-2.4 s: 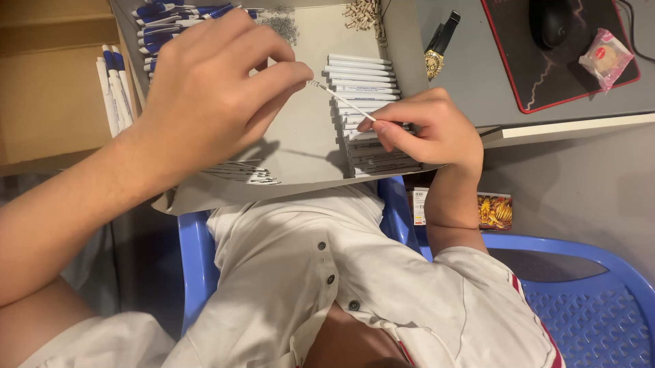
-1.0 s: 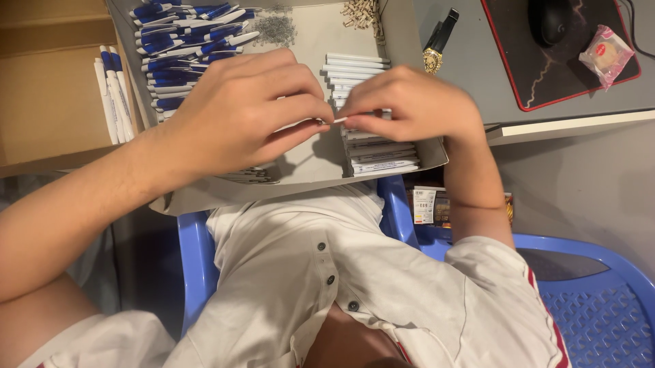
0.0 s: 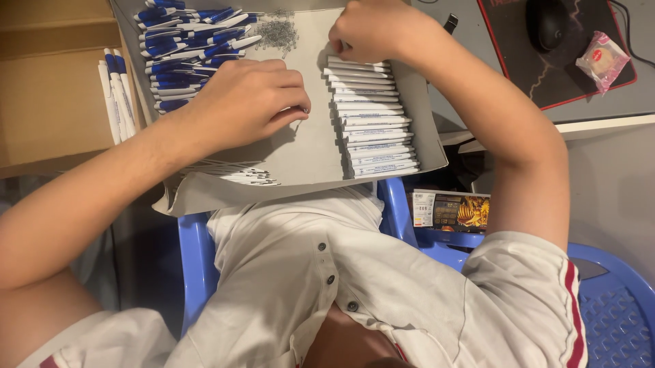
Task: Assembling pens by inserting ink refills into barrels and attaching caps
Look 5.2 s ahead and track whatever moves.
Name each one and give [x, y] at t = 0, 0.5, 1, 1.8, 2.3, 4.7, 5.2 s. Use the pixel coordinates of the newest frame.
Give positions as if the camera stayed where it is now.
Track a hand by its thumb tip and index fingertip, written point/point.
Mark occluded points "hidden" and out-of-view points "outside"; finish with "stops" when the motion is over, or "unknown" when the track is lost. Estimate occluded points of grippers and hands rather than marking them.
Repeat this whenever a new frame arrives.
thin white ink refill: [299, 123] [307, 111] [285, 98] [282, 78] [282, 87] hidden hidden
small metal spring: hidden hidden [299, 95] [291, 76] hidden hidden hidden
white pen barrel: [356, 60] [339, 58] [333, 48] hidden hidden [303, 105] [297, 102]
left hand: [306, 109]/[301, 110] [302, 115]/[300, 112] [290, 99]/[291, 97] [267, 75]/[270, 71] [280, 84]/[278, 79] [294, 93]/[296, 95] [294, 96]/[297, 86]
right hand: [349, 48]/[348, 57] [352, 51]/[358, 58] [352, 47]/[351, 48] [328, 82]/[326, 72] [312, 88]/[316, 81] [341, 13]/[340, 18] [311, 84]/[307, 80]

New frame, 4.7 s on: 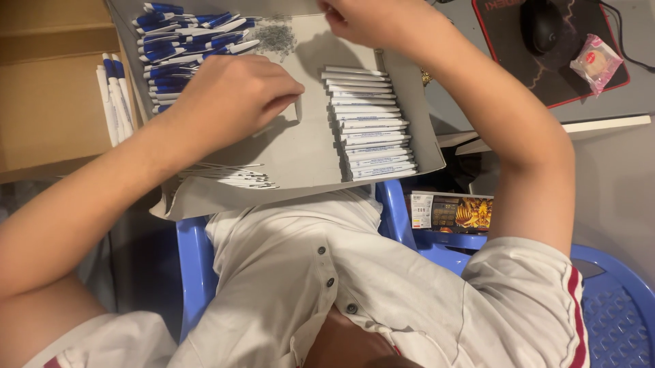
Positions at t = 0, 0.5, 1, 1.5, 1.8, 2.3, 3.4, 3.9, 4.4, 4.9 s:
white pen barrel: [299, 107] [296, 103] [299, 106] [300, 111] [299, 109] [302, 107] [304, 114] [311, 118] [319, 110] [316, 104]
small beige plastic pen insert: hidden [294, 90] hidden hidden hidden hidden [311, 109] [318, 116] [296, 105] [294, 100]
left hand: [291, 96]/[293, 98] [291, 99]/[294, 89] [296, 102]/[290, 99] [297, 101]/[285, 102] [291, 104]/[287, 97] [201, 35]/[203, 38] [138, 61]/[153, 71] [204, 68]/[206, 54] [265, 98]/[264, 85] [270, 105]/[263, 99]
right hand: [337, 17]/[336, 22] [308, 87]/[303, 83] [299, 90]/[303, 92] [309, 85]/[304, 94] [306, 93]/[301, 96] [309, 104]/[299, 96] [309, 116]/[289, 104] [313, 128]/[292, 116] [305, 123]/[321, 111] [305, 115]/[317, 108]

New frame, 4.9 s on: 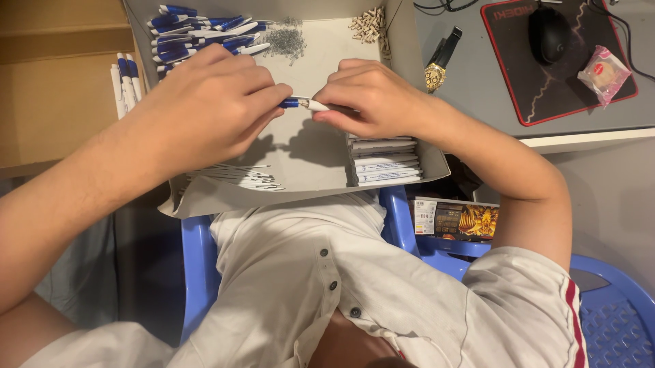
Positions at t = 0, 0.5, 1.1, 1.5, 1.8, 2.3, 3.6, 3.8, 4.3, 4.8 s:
white pen barrel: [325, 106] [327, 107] [322, 104] [334, 108] [336, 109] [336, 110] [339, 114] [340, 115] [327, 119] [348, 110]
blue pen cap with white clip: [289, 102] [294, 105] [295, 103] [297, 107] [297, 106] [292, 107] [291, 118] [292, 119] [293, 120] [294, 113]
left hand: [281, 106]/[274, 101] [287, 111]/[277, 103] [288, 114]/[285, 99] [291, 116]/[283, 105] [290, 114]/[285, 101] [294, 120]/[290, 100] [298, 127]/[303, 116] [299, 128]/[304, 115] [299, 131]/[304, 116] [300, 124]/[304, 111]
right hand: [314, 117]/[326, 111] [315, 117]/[328, 103] [315, 112]/[321, 93] [317, 110]/[317, 97] [321, 109]/[317, 97] [320, 110]/[315, 98] [322, 127]/[333, 116] [323, 128]/[330, 118] [326, 122]/[325, 122] [325, 125]/[326, 102]

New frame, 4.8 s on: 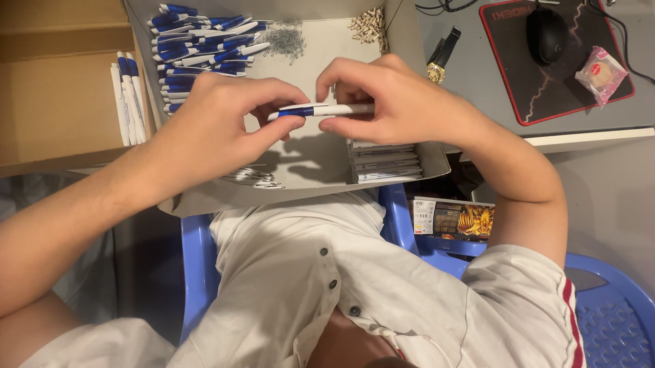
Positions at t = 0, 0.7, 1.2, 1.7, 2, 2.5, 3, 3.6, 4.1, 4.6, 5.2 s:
white pen barrel: [348, 108] [329, 114] [323, 113] [340, 100] [343, 101] stops
blue pen cap with white clip: [294, 111] [291, 117] [291, 117] [267, 107] [264, 109] [267, 112] [269, 114] [270, 116] [271, 115] [272, 115] [266, 113]
left hand: [300, 122]/[304, 109] [301, 125]/[301, 116] [308, 129]/[309, 110] [291, 110]/[293, 107] [286, 112]/[288, 117] [291, 115]/[294, 115] [294, 117]/[296, 112] [292, 121]/[293, 109] [293, 120]/[291, 107] [295, 120]/[294, 106] [289, 118]/[289, 120]
right hand: [324, 124]/[326, 100] [326, 121]/[329, 118] [327, 116]/[327, 124] [348, 116]/[335, 87] [367, 105]/[363, 93] [373, 97]/[362, 93] [378, 95]/[366, 97] [381, 95]/[372, 98] [384, 86]/[387, 125] [387, 86]/[391, 119] [374, 92]/[365, 88]

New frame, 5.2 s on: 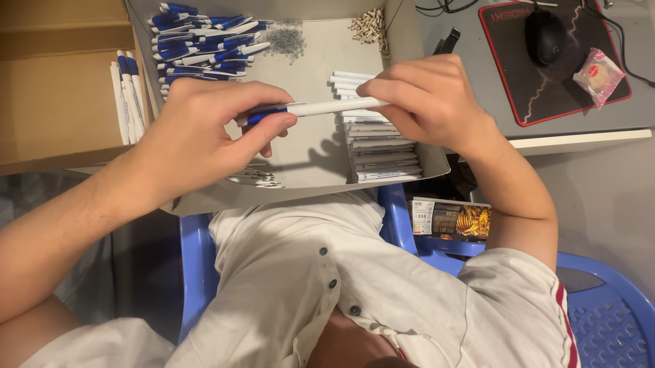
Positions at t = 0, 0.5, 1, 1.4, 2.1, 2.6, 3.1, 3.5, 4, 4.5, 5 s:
white pen barrel: [343, 105] [344, 106] [345, 103] [342, 108] [316, 124] [319, 121] [318, 122] [320, 119] [322, 119] [323, 125] [325, 124]
blue pen cap with white clip: [267, 112] [268, 114] [270, 105] [271, 110] [245, 129] [254, 127] [256, 129] [262, 128] [261, 122] [268, 129] [267, 125]
left hand: [291, 118]/[290, 120] [293, 122]/[294, 112] [297, 116]/[298, 99] [293, 117]/[295, 102] [261, 127]/[270, 135] [271, 125]/[282, 128] [276, 131]/[286, 120] [280, 134]/[288, 114] [274, 127]/[286, 122] [279, 138]/[289, 126] [272, 131]/[285, 128]
right hand: [375, 92]/[366, 89] [370, 113]/[365, 96] [380, 104]/[375, 114] [379, 106]/[372, 131] [356, 125]/[353, 113] [358, 115]/[352, 115] [358, 113]/[353, 121] [363, 106]/[366, 125] [354, 120]/[362, 126] [353, 120]/[365, 137] [351, 128]/[355, 122]

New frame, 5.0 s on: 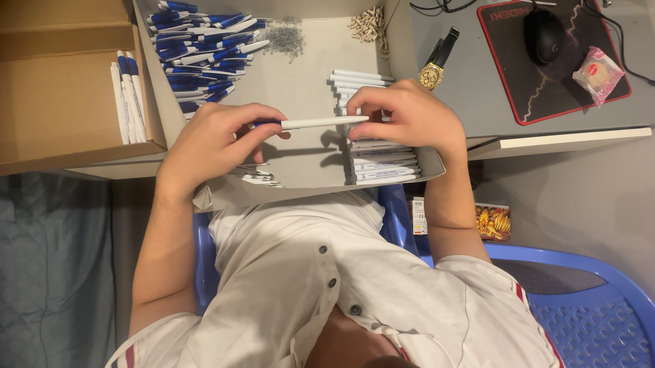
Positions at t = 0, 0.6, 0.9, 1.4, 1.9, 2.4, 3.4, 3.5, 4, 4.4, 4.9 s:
left hand: [272, 129]/[284, 126] [282, 140]/[292, 126] [282, 143]/[292, 127] [282, 134]/[293, 123] [280, 139]/[291, 124] [281, 140]/[293, 124] [276, 125]/[285, 110] [276, 125]/[285, 111] [277, 123]/[282, 106] [278, 123]/[284, 108] [278, 129]/[282, 109]
right hand: [350, 126]/[355, 120] [352, 118]/[361, 132] [354, 116]/[367, 134] [352, 121]/[355, 122] [353, 119]/[359, 130] [354, 116]/[372, 138] [355, 114]/[348, 118] [354, 115]/[349, 121] [354, 115]/[365, 130] [352, 114]/[369, 135] [352, 113]/[355, 129]

